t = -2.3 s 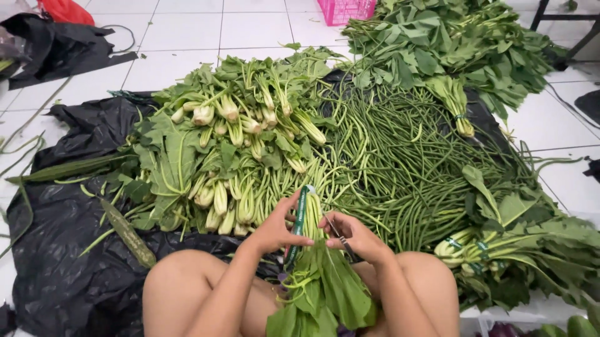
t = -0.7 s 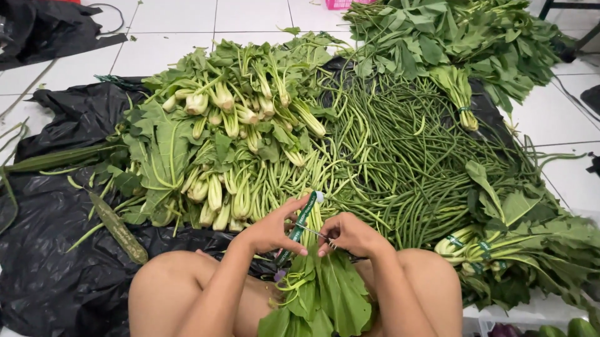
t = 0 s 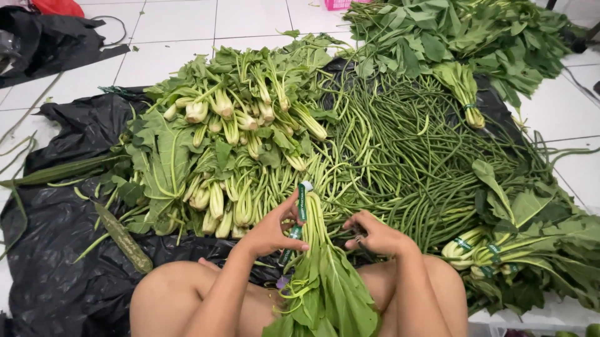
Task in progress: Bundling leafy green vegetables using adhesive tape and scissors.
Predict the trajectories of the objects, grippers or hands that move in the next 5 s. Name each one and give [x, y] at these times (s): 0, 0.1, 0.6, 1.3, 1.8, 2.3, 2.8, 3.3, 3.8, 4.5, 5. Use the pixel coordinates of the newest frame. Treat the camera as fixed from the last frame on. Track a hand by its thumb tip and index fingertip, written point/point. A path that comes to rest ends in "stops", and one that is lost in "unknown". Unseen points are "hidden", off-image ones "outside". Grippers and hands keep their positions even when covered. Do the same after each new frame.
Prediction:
bunch of leafy greens: [322, 270] [322, 270] [322, 270] [322, 270] [322, 270] [322, 270] [322, 270] [322, 270] [322, 270] [311, 246] [314, 254]
small metal scissors: [358, 234] [360, 224] [371, 206] [368, 195] [367, 203] stops
roll of green tape: [291, 243] [290, 242] [292, 242] [292, 238] [297, 261] [288, 273] [284, 278] [250, 258] stops
strip of green printed tape: [302, 201] [301, 199] [303, 202] [297, 191] [319, 217] [324, 224] [349, 213] [371, 197] [393, 180] [332, 186] [349, 198]
left hand: [308, 249]/[295, 192] [308, 248]/[294, 192] [309, 249]/[298, 194] [310, 243]/[290, 193] [307, 259]/[321, 211] [300, 270]/[323, 223] [302, 275]/[326, 225] [274, 258]/[280, 235] [298, 219]/[295, 219] [300, 205]/[302, 213] [302, 207]/[311, 204]
right hand: [344, 245]/[350, 228] [349, 232]/[353, 215] [370, 209]/[390, 194] [367, 201]/[385, 180] [325, 227]/[323, 208] [337, 213]/[335, 208] [364, 208]/[369, 195] [377, 205]/[379, 206] [403, 195]/[413, 187] [311, 228]/[338, 187] [315, 241]/[351, 199]

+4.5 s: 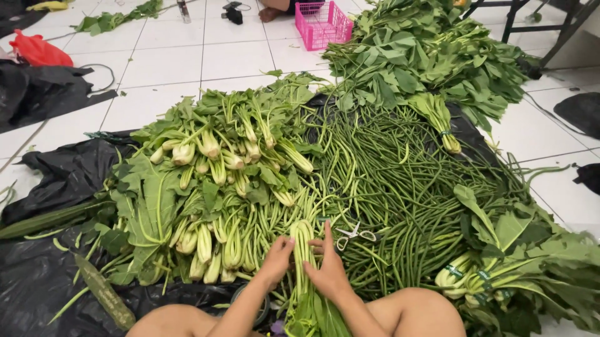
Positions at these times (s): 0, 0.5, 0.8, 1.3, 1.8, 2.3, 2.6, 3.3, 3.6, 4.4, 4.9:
bunch of leafy greens: [306, 286] [308, 294] [303, 298] [299, 302] [299, 296] [302, 289] [303, 290] [302, 291] [300, 290] stops
strip of green printed tape: [323, 220] [341, 231] [338, 230] [328, 224] [319, 213] [295, 225] [293, 227] [300, 228] [301, 229] [294, 233] [291, 234]
left hand: [292, 241]/[295, 249] [294, 244]/[303, 239] [286, 251]/[279, 245] [288, 248]/[284, 234] [288, 245]/[291, 227] [297, 242]/[297, 229] [296, 252]/[299, 230] [283, 239]/[306, 235] [278, 233]/[304, 234] [271, 228]/[300, 225] [269, 229]/[300, 225]
right hand: [304, 265]/[329, 221] [310, 279]/[342, 232] [319, 266]/[340, 228] [334, 237]/[336, 222] [329, 219]/[329, 214] [308, 225]/[306, 217] [304, 227]/[302, 219] [319, 226]/[317, 220] [319, 228]/[318, 221] [316, 230]/[314, 227] [313, 231]/[311, 228]

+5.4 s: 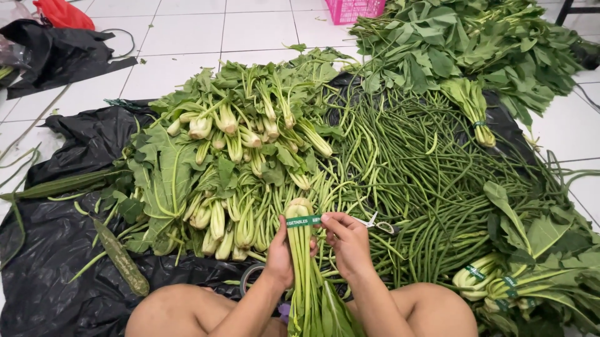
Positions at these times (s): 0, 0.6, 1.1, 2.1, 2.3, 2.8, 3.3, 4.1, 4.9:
left hand: [280, 215]/[309, 217] [279, 214]/[310, 215] [285, 216]/[315, 210] [287, 218]/[312, 218] [287, 220]/[312, 219] [288, 223]/[311, 225] [288, 226]/[309, 230] [290, 226]/[309, 230] [293, 227]/[311, 231]
right hand: [327, 220]/[325, 218] [326, 221]/[324, 219] [321, 223]/[318, 223] [322, 225]/[321, 225] [321, 225]/[320, 225] [320, 226]/[319, 225] [319, 226]/[317, 225] [317, 229]/[315, 228] [316, 229]/[315, 230]

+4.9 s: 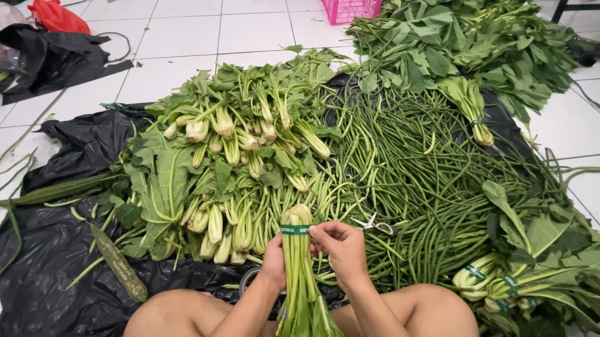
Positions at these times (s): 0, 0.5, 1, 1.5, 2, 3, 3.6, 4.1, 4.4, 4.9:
bunch of leafy greens: [299, 284] [300, 283] [300, 283] [300, 283] [299, 287] [296, 296] [303, 294] [293, 200] [325, 233] [365, 246]
strip of green printed tape: [295, 229] [295, 230] [296, 229] [297, 233] [297, 236] [281, 226] [272, 215] hidden hidden hidden
left hand: [290, 229]/[308, 234] [292, 230]/[309, 234] [295, 230]/[310, 235] [297, 232]/[311, 237] [299, 236]/[313, 238] [263, 213]/[302, 216] [253, 198]/[287, 203] [319, 169]/[293, 124] [361, 283]/[384, 252] [383, 321]/[399, 321]
right hand: [313, 232]/[312, 233] [314, 231]/[313, 233] [314, 232]/[313, 233] [311, 234]/[324, 230] [312, 237]/[312, 222] [333, 226]/[332, 229] [379, 226]/[381, 226] [366, 236]/[354, 235] [360, 250]/[310, 276] [380, 256]/[355, 251]

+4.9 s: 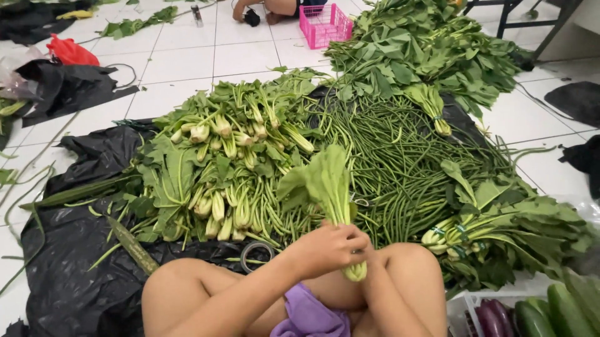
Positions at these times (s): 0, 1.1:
bunch of leafy greens: [336, 206] [357, 201]
left hand: [347, 253]/[359, 252] [354, 238]/[369, 232]
right hand: [351, 218]/[331, 217] [366, 206]/[348, 206]

